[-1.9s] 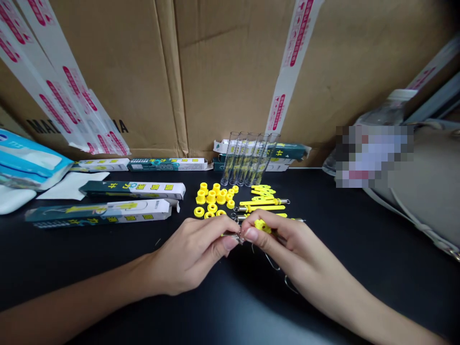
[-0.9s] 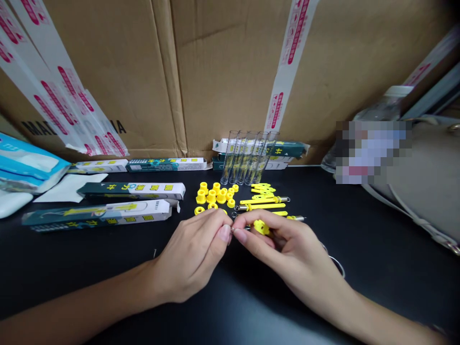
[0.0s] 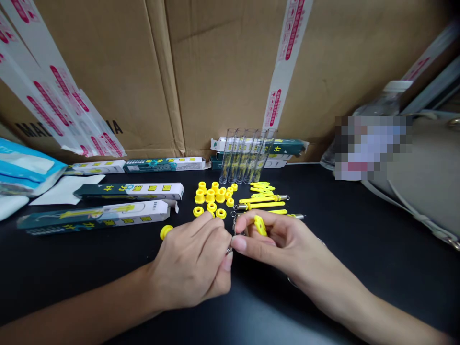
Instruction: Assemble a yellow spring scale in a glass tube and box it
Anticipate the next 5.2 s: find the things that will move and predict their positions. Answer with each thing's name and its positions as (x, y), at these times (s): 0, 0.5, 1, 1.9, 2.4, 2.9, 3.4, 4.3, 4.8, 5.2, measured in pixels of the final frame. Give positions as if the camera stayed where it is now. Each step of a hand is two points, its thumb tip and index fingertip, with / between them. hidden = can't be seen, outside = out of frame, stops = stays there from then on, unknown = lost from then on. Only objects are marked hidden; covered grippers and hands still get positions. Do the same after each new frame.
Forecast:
yellow plunger rod with spring, cap and hook: (198, 241) (201, 243) (227, 228) (221, 231) (204, 242) (202, 243) (222, 238) (201, 234) stops
flat yellow plastic hanger handle: (260, 225) (261, 225) (266, 222) (261, 221) (274, 246) (255, 229) (252, 220) (250, 221) (252, 224) (252, 227)
left hand: (220, 243)/(225, 258) (225, 247)/(227, 264) (225, 227)/(231, 246) (225, 216)/(234, 229) (222, 257)/(225, 246) (229, 233)/(227, 235) (227, 226)/(221, 257) (227, 239)/(223, 259) (230, 236)/(229, 248) (227, 235)/(230, 250)
right hand: (228, 246)/(234, 238) (228, 247)/(239, 238) (237, 221)/(236, 228) (233, 215)/(230, 236) (243, 240)/(239, 245) (231, 226)/(232, 246) (225, 222)/(227, 242) (226, 221)/(237, 243) (236, 223)/(233, 237) (233, 225)/(234, 242)

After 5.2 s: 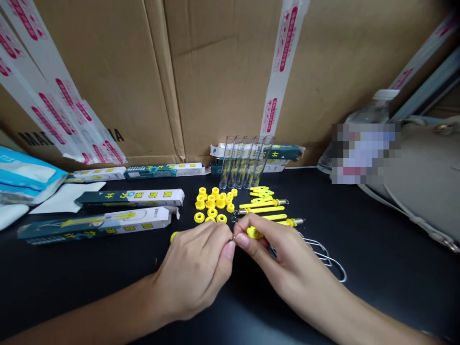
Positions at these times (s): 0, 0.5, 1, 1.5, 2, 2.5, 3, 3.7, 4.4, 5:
yellow plunger rod with spring, cap and hook: (203, 241) (223, 239) (218, 230) (208, 233) (203, 231) (205, 232) (210, 231) hidden hidden hidden
flat yellow plastic hanger handle: (253, 233) (251, 229) (245, 225) (247, 232) (250, 232) (249, 233) (250, 235) (239, 231) (257, 241) (256, 242)
left hand: (229, 242)/(232, 257) (226, 236)/(225, 254) (226, 230)/(230, 239) (226, 227)/(226, 224) (223, 222)/(219, 220) (223, 226)/(225, 227) (221, 222)/(226, 227) (228, 226)/(230, 237) (232, 235)/(234, 237) (232, 238)/(233, 237)
right hand: (235, 232)/(236, 249) (229, 226)/(228, 245) (245, 228)/(234, 231) (239, 232)/(233, 241) (239, 228)/(238, 244) (241, 231)/(232, 244) (242, 231)/(236, 244) (236, 232)/(245, 254) (247, 240)/(245, 262) (237, 234)/(247, 270)

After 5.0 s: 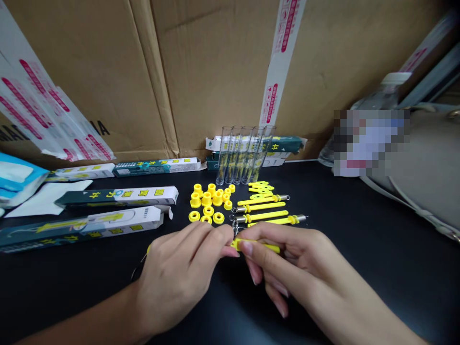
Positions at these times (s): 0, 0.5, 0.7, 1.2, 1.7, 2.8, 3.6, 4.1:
yellow plunger rod with spring, cap and hook: hidden (214, 242) (205, 240) (207, 243) (205, 250) (202, 247) stops
flat yellow plastic hanger handle: (257, 246) (273, 229) (261, 243) (259, 234) (257, 232) (254, 231) (253, 236) (250, 239)
left hand: (229, 242)/(230, 240) (226, 231)/(229, 249) (226, 228)/(224, 241) (228, 238)/(231, 237) (225, 244)/(233, 238) (226, 240)/(230, 239) stops
right hand: (235, 238)/(247, 278) (255, 229)/(263, 257) (244, 241)/(247, 268) (246, 230)/(249, 258) (240, 235)/(231, 241) (245, 235)/(234, 238) (245, 239)/(234, 246) (253, 241)/(245, 255)

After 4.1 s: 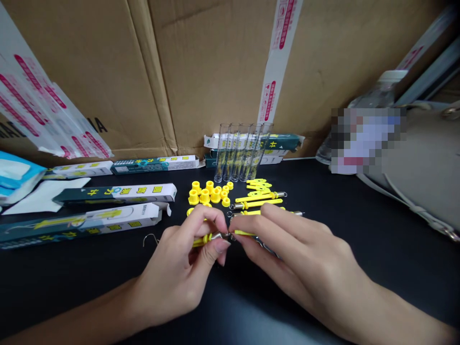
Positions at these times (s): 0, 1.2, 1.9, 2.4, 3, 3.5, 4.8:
yellow plunger rod with spring, cap and hook: (199, 241) (199, 241) (198, 239) (198, 237) (188, 231) (183, 232) (181, 234)
flat yellow plastic hanger handle: (245, 233) (243, 239) (244, 238) (244, 238) (249, 230) (239, 236) (235, 233)
left hand: (223, 235)/(224, 238) (226, 236)/(223, 246) (223, 236)/(221, 249) (225, 234)/(222, 252) (215, 221)/(212, 238) (211, 219)/(208, 232) (209, 220)/(209, 234)
right hand: (248, 234)/(241, 249) (246, 243)/(244, 260) (244, 240)/(238, 253) (244, 242)/(237, 255) (242, 236)/(224, 214) (239, 241)/(233, 246) (228, 236)/(228, 238)

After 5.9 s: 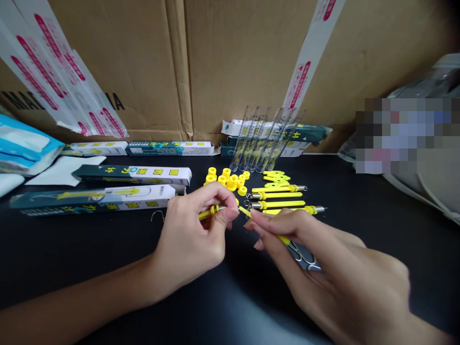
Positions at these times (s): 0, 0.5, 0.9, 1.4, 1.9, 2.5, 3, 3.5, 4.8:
yellow plunger rod with spring, cap and hook: (204, 215) (204, 214) (203, 214) (205, 216) (213, 216) (221, 219) (224, 220) (234, 223) (223, 236)
flat yellow plastic hanger handle: (263, 224) (259, 222) (260, 222) (253, 225) (256, 228) (260, 240) (262, 236) (270, 229) (256, 208)
left hand: (230, 208)/(233, 218) (231, 206)/(233, 216) (233, 206)/(232, 215) (239, 208)/(231, 224) (261, 215)/(236, 228) (267, 222)/(243, 237) (275, 229)/(248, 238) (278, 225)/(250, 231) (245, 195)/(237, 214)
right hand: (265, 229)/(256, 237) (264, 231)/(255, 236) (257, 231)/(262, 244) (259, 241)/(264, 261) (258, 240)/(275, 275) (251, 247)/(280, 269) (254, 242)/(284, 261) (254, 244)/(284, 249) (253, 217)/(254, 232)

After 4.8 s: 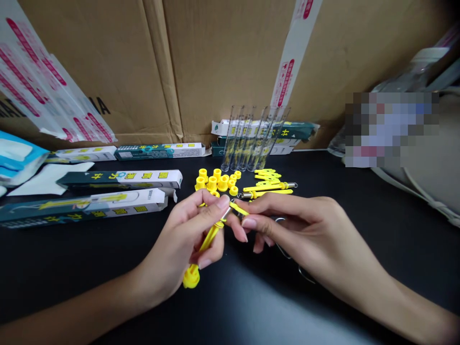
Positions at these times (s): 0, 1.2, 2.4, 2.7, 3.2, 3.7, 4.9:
yellow plunger rod with spring, cap and hook: (208, 240) (211, 246) (212, 242) (210, 245) (217, 269) (238, 257) (202, 208)
flat yellow plastic hanger handle: (241, 210) (261, 202) (272, 186) (273, 191) (274, 217) (297, 197) (286, 197)
left hand: (231, 196)/(222, 216) (239, 201)/(240, 222) (222, 192)/(214, 222) (215, 186)/(214, 207) (196, 190)/(208, 187) (205, 164)/(228, 180) (210, 213)/(207, 211)
right hand: (237, 219)/(240, 233) (260, 199)/(255, 207) (266, 198)/(261, 178) (265, 206)/(268, 190) (265, 219)/(280, 228) (277, 203)/(278, 198) (268, 202)/(271, 199)

